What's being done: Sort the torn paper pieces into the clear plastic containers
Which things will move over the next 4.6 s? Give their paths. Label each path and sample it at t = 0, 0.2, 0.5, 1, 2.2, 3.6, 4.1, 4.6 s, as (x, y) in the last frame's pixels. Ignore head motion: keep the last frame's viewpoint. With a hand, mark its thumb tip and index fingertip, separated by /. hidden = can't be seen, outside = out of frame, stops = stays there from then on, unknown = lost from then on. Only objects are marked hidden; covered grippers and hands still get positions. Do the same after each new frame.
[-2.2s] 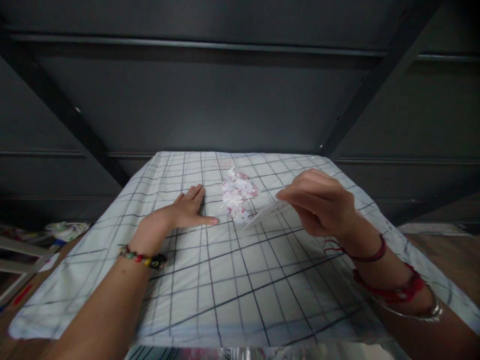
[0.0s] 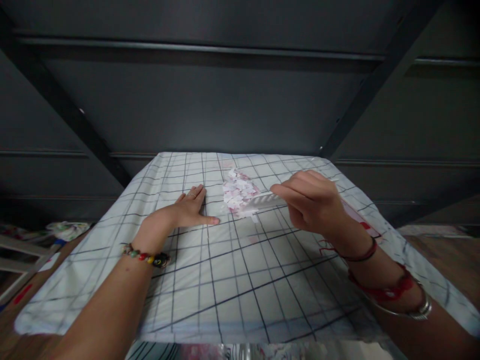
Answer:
white slotted plastic scraper: (265, 202) (266, 202) (259, 205) (256, 213) (262, 207) (252, 206) (251, 208) (262, 211)
right hand: (292, 197)/(272, 197) (295, 196)/(275, 195) (289, 204)/(269, 206) (282, 210)/(264, 213) (291, 198)/(274, 203) (277, 200)/(260, 204) (275, 202)/(262, 210) (292, 202)/(273, 208)

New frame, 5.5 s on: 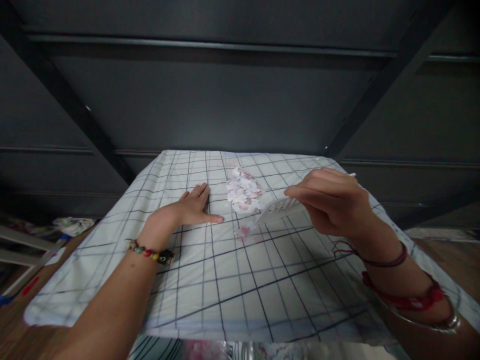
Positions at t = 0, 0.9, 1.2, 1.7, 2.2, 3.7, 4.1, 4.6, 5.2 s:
white slotted plastic scraper: (277, 208) (270, 214) (271, 215) (269, 209) (267, 204) (266, 204) (267, 205) (272, 203) (261, 212)
pink paper scraps: (244, 233) (252, 247) stops
right hand: (306, 196)/(286, 200) (299, 203)/(281, 207) (298, 204)/(279, 206) (299, 199)/(281, 202) (300, 196)/(277, 198) (300, 197)/(277, 199) (298, 199)/(277, 203) (303, 196)/(282, 197) (291, 201)/(271, 206)

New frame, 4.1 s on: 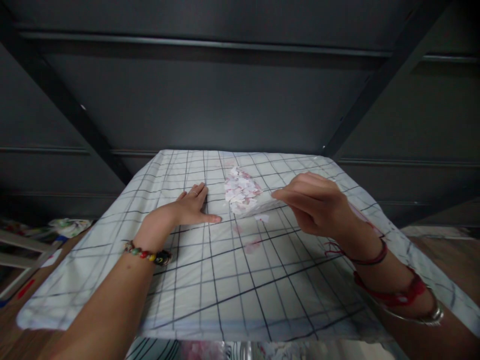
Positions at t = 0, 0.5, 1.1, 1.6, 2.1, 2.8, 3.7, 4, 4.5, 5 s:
white slotted plastic scraper: (264, 205) (269, 203) (258, 212) (262, 217) (295, 237) (306, 266) (318, 233) (310, 210) (319, 225) (278, 260)
left hand: (222, 221)/(206, 187) (221, 221)/(206, 187) (221, 221)/(206, 187) (221, 223)/(207, 188) (222, 233)/(211, 189) (218, 229)/(207, 202) (207, 256)/(203, 219) (206, 256)/(204, 221) (206, 256)/(204, 221) (194, 276)/(198, 232)
right hand: (295, 199)/(274, 203) (300, 196)/(279, 197) (288, 202)/(268, 206) (289, 204)/(273, 210) (333, 248)/(307, 230) (342, 262)/(312, 244) (331, 210)/(309, 205) (322, 189)/(302, 186) (324, 194)/(310, 197) (307, 254)/(286, 254)

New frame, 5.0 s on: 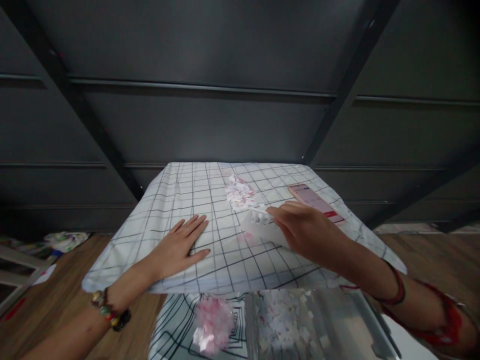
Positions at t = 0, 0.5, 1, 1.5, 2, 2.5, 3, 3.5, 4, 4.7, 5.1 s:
white slotted plastic scraper: (266, 226) (251, 242) (224, 274) (213, 309) (217, 331) (267, 236) (280, 196) (273, 194) (275, 198) (282, 201) (285, 205)
pink paper scraps: (246, 237) (231, 256) hidden hidden hidden hidden hidden hidden hidden hidden hidden
white paper scraps: hidden hidden hidden hidden hidden hidden hidden hidden (256, 212) (256, 212) (264, 220)
left hand: (209, 252)/(209, 223) (196, 262)/(199, 228) (196, 261)/(199, 229) (190, 252)/(198, 230) (190, 252)/(197, 230) (218, 241)/(217, 218) (236, 221)/(222, 200) (234, 221)/(223, 202) stops
right hand: (282, 219)/(271, 223) (281, 242)/(260, 240) (265, 270)/(238, 274) (251, 300)/(237, 314) (260, 354)/(241, 343) (291, 228)/(273, 228) (295, 188)/(284, 184) (288, 187)/(275, 188) (296, 190)/(276, 189) (303, 192)/(286, 193) (307, 196)/(289, 197)

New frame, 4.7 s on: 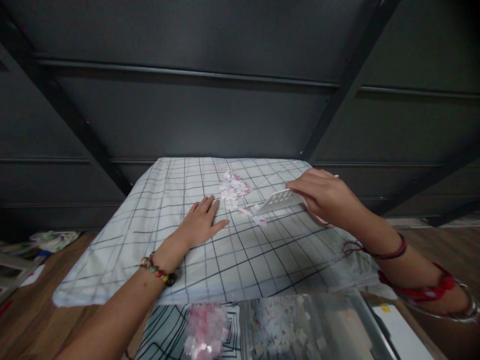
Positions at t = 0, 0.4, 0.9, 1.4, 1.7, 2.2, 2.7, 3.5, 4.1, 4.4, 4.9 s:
white slotted plastic scraper: (280, 201) (283, 206) (282, 203) (277, 202) (272, 208) (273, 208) (284, 205) (280, 205) (272, 203) (281, 210) (267, 202)
right hand: (303, 192)/(284, 192) (308, 196)/(288, 197) (310, 195)/(288, 195) (300, 192)/(281, 195) (299, 197)/(279, 202) (298, 200)/(281, 204) (308, 195)/(289, 195) (304, 195)/(285, 197) (289, 194)/(273, 197) (305, 202)/(285, 205) (285, 195)/(272, 198)

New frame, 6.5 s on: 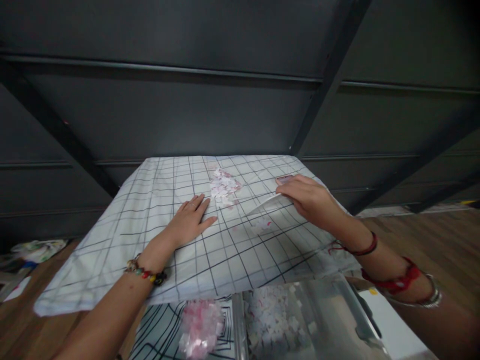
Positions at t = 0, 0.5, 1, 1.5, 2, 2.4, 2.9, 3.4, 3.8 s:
white slotted plastic scraper: (270, 204) (282, 212) (286, 246) (302, 268) (260, 191) (260, 191) (260, 192) (257, 200) (240, 205)
white paper scraps: (261, 223) (269, 236) (273, 254) hidden hidden hidden hidden hidden hidden
left hand: (215, 218)/(208, 201) (226, 235)/(223, 202) (227, 248)/(230, 208) (226, 243)/(227, 206) (222, 230)/(215, 200) (221, 230)/(213, 199) (220, 231)/(213, 199) (220, 231)/(213, 200) (216, 237)/(210, 198)
right hand: (293, 194)/(276, 197) (315, 209)/(292, 208) (331, 241)/(303, 243) (354, 257)/(316, 254) (280, 185)/(262, 185) (280, 185)/(264, 187) (279, 187)/(263, 187) (280, 193)/(263, 195) (266, 201)/(248, 203)

